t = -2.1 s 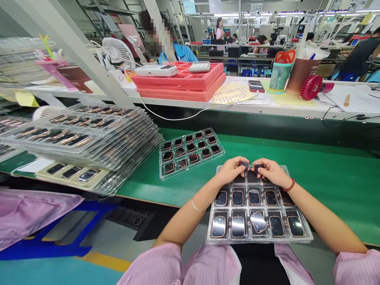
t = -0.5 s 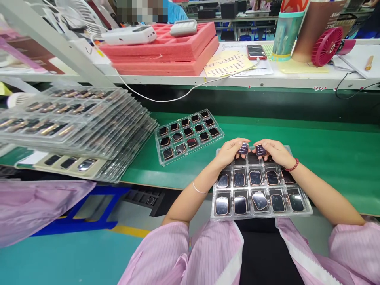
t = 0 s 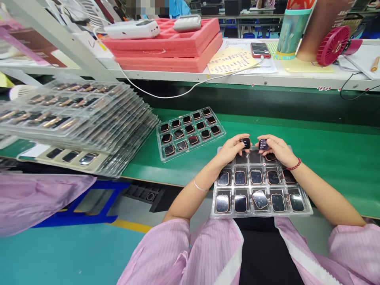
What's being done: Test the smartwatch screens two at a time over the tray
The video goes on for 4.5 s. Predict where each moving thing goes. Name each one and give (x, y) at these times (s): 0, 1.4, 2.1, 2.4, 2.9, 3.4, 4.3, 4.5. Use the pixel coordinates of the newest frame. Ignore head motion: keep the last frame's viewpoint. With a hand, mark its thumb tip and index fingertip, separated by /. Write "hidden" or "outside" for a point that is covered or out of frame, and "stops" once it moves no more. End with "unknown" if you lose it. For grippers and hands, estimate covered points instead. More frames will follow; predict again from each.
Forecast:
left hand: (247, 144)/(251, 137) (249, 147)/(251, 144) (246, 151)/(251, 139) stops
right hand: (263, 142)/(258, 140) (260, 147)/(256, 144) (263, 150)/(256, 138) stops

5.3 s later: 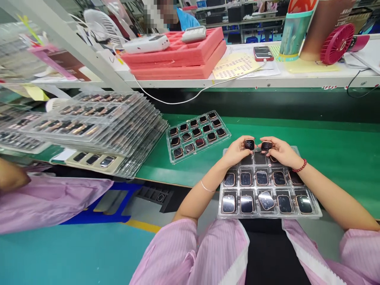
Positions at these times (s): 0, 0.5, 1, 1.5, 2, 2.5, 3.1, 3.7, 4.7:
left hand: (253, 153)/(255, 141) (254, 153)/(255, 141) (255, 152)/(256, 142) (249, 156)/(255, 137) (252, 153)/(256, 140) (255, 152)/(256, 141) (256, 153)/(255, 141) (256, 151)/(255, 145) (253, 145)/(256, 142)
right hand: (268, 153)/(260, 141) (267, 153)/(260, 142) (267, 153)/(259, 142) (266, 153)/(260, 140) (265, 153)/(261, 141) (265, 153)/(260, 144) (265, 154)/(259, 143) (265, 154)/(258, 144) (263, 152)/(261, 149)

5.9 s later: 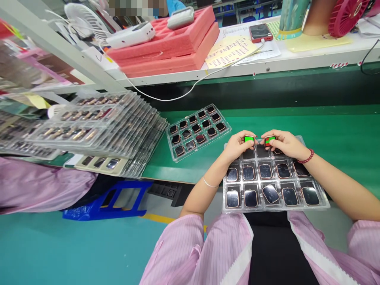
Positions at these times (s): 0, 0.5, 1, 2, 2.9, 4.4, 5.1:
rose-gold smartwatch with black screen: (270, 141) (270, 139) (270, 138) (274, 139) (269, 138) (272, 130) (270, 138)
left hand: (256, 142)/(255, 138) (256, 146)/(255, 135) (253, 146)/(255, 133) (251, 145)/(256, 131) (253, 144)/(254, 134) (252, 139)/(255, 130) (255, 146)/(258, 130)
right hand: (266, 144)/(261, 138) (266, 147)/(262, 138) (267, 147)/(262, 135) (268, 141)/(266, 137) (268, 145)/(261, 133) (272, 136)/(267, 129) (266, 146)/(263, 135)

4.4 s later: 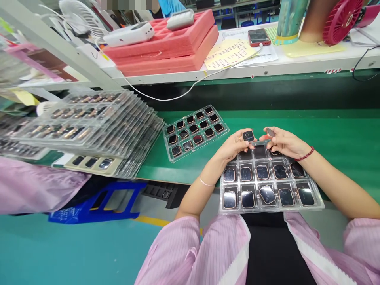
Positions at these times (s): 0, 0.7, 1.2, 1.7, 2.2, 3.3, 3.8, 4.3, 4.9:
rose-gold smartwatch with black screen: (248, 136) (251, 140) (251, 141) (250, 142) (250, 141) (250, 142) (250, 141) (271, 246) (251, 138)
rose-gold smartwatch with black screen: (270, 132) (268, 139) (269, 141) (269, 140) (269, 141) (268, 142) (269, 142) (267, 138) hidden
left hand: (251, 140)/(253, 131) (253, 148)/(256, 131) (253, 145)/(256, 136) (253, 146)/(256, 137) (253, 147)/(256, 137) (254, 146)/(256, 136) (251, 149)/(253, 135) (249, 268)/(295, 237) (251, 146)/(254, 131)
right hand: (270, 138)/(265, 131) (263, 147)/(261, 137) (264, 147)/(261, 139) (264, 146)/(261, 140) (263, 146)/(260, 141) (263, 147)/(260, 142) (263, 148)/(260, 140) (271, 132)/(261, 131) unknown

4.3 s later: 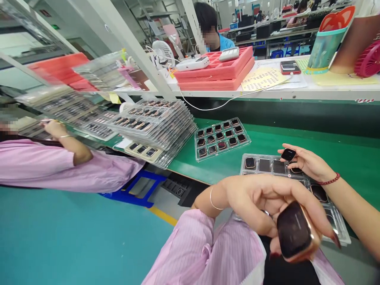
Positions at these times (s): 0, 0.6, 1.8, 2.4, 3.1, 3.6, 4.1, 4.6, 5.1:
rose-gold smartwatch with black screen: (296, 231) (273, 152) (271, 157) (268, 154) (273, 152) (272, 152) (273, 151) (273, 148) (275, 153)
rose-gold smartwatch with black screen: (289, 154) (350, 263) (299, 154) (337, 167) (293, 154) (290, 156) (290, 154) (288, 153) (288, 156)
left hand: (278, 242)/(317, 229) (272, 159)/(276, 146) (273, 169)/(279, 151) (267, 175)/(276, 149) (275, 159)/(278, 150) (276, 158)/(277, 150) (275, 157)/(279, 146) (274, 149)/(277, 140) (277, 156)/(279, 143)

